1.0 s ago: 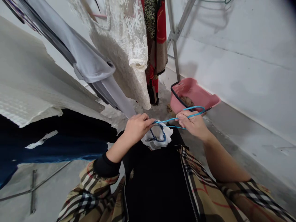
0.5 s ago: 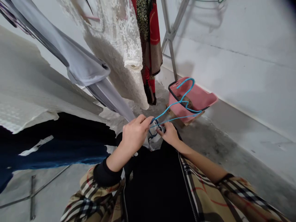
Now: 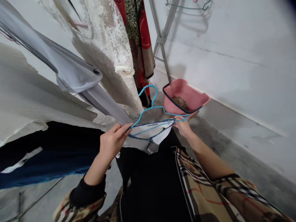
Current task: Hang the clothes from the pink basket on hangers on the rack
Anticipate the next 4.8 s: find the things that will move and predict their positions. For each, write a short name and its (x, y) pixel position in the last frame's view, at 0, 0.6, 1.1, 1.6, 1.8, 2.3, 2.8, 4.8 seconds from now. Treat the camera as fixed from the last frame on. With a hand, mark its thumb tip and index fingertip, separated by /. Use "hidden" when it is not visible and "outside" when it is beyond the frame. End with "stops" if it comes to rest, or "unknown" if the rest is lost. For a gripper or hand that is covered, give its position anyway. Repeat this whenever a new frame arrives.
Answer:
blue wire hanger: (155, 116) (148, 119) (152, 119) (152, 115) (155, 115) (172, 105) (207, 57) outside
white top with blue trim: (149, 136) (150, 134) (154, 134) (161, 134) (166, 135) (177, 131) (205, 113) hidden
left hand: (129, 129)/(131, 123) (119, 132)/(124, 127) (126, 131)/(126, 123) (129, 129)/(128, 126) (128, 129)/(131, 128) (129, 125)/(127, 117) (127, 130)/(126, 125) unknown
right hand: (174, 119)/(174, 119) (187, 107)/(185, 106) (185, 117)/(183, 122) (196, 121)/(192, 123) (202, 121)/(196, 122) (221, 119)/(218, 119) (267, 90)/(263, 92) outside

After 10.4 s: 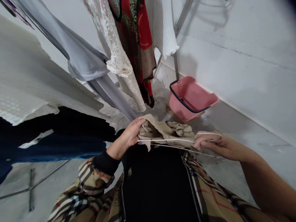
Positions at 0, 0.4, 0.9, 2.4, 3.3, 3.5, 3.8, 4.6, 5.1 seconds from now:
pale pink wire hanger: (185, 144) (209, 135) (175, 125) (159, 113) (156, 110) (152, 115) (154, 119) (154, 124) (151, 125)
khaki shirt: (164, 131) (156, 127) (163, 129) (158, 127) (156, 126) (157, 129) (160, 129) stops
left hand: (148, 119)/(148, 120) (145, 114)/(144, 115) (153, 115)/(152, 114) (133, 117)/(132, 115) (128, 119)/(127, 115) (130, 121)/(130, 114) (133, 126)/(137, 122) (134, 132)/(140, 126) (137, 131)/(141, 127)
right hand: (200, 143)/(195, 150) (226, 129)/(216, 132) (186, 129)/(177, 126) (187, 119)/(182, 110) (204, 109)/(193, 111) (197, 114)/(194, 110) (194, 112)/(196, 107) (189, 115)/(189, 111) (196, 110)/(195, 107)

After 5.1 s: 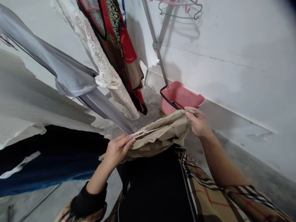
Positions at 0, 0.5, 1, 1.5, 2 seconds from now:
pale pink wire hanger: (146, 132) (139, 125) (142, 126) (145, 124) (149, 119)
khaki shirt: (157, 136) (151, 134) (151, 134) (153, 132) (158, 130)
left hand: (132, 140)/(136, 135) (122, 134)/(125, 130) (126, 133)/(129, 129) (130, 131)/(131, 126) (134, 130)/(131, 122)
right hand: (186, 112)/(184, 110) (185, 119)/(186, 103) (176, 119)/(171, 118) (175, 118)/(171, 118) (192, 114)/(192, 118)

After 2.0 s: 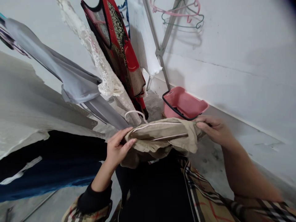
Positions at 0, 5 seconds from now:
khaki shirt: (160, 139) (118, 14)
blue garment on a teal hanger: (46, 180) (46, 191)
left hand: (135, 138)/(132, 129) outside
right hand: (195, 124)/(195, 127) (136, 140)/(137, 138)

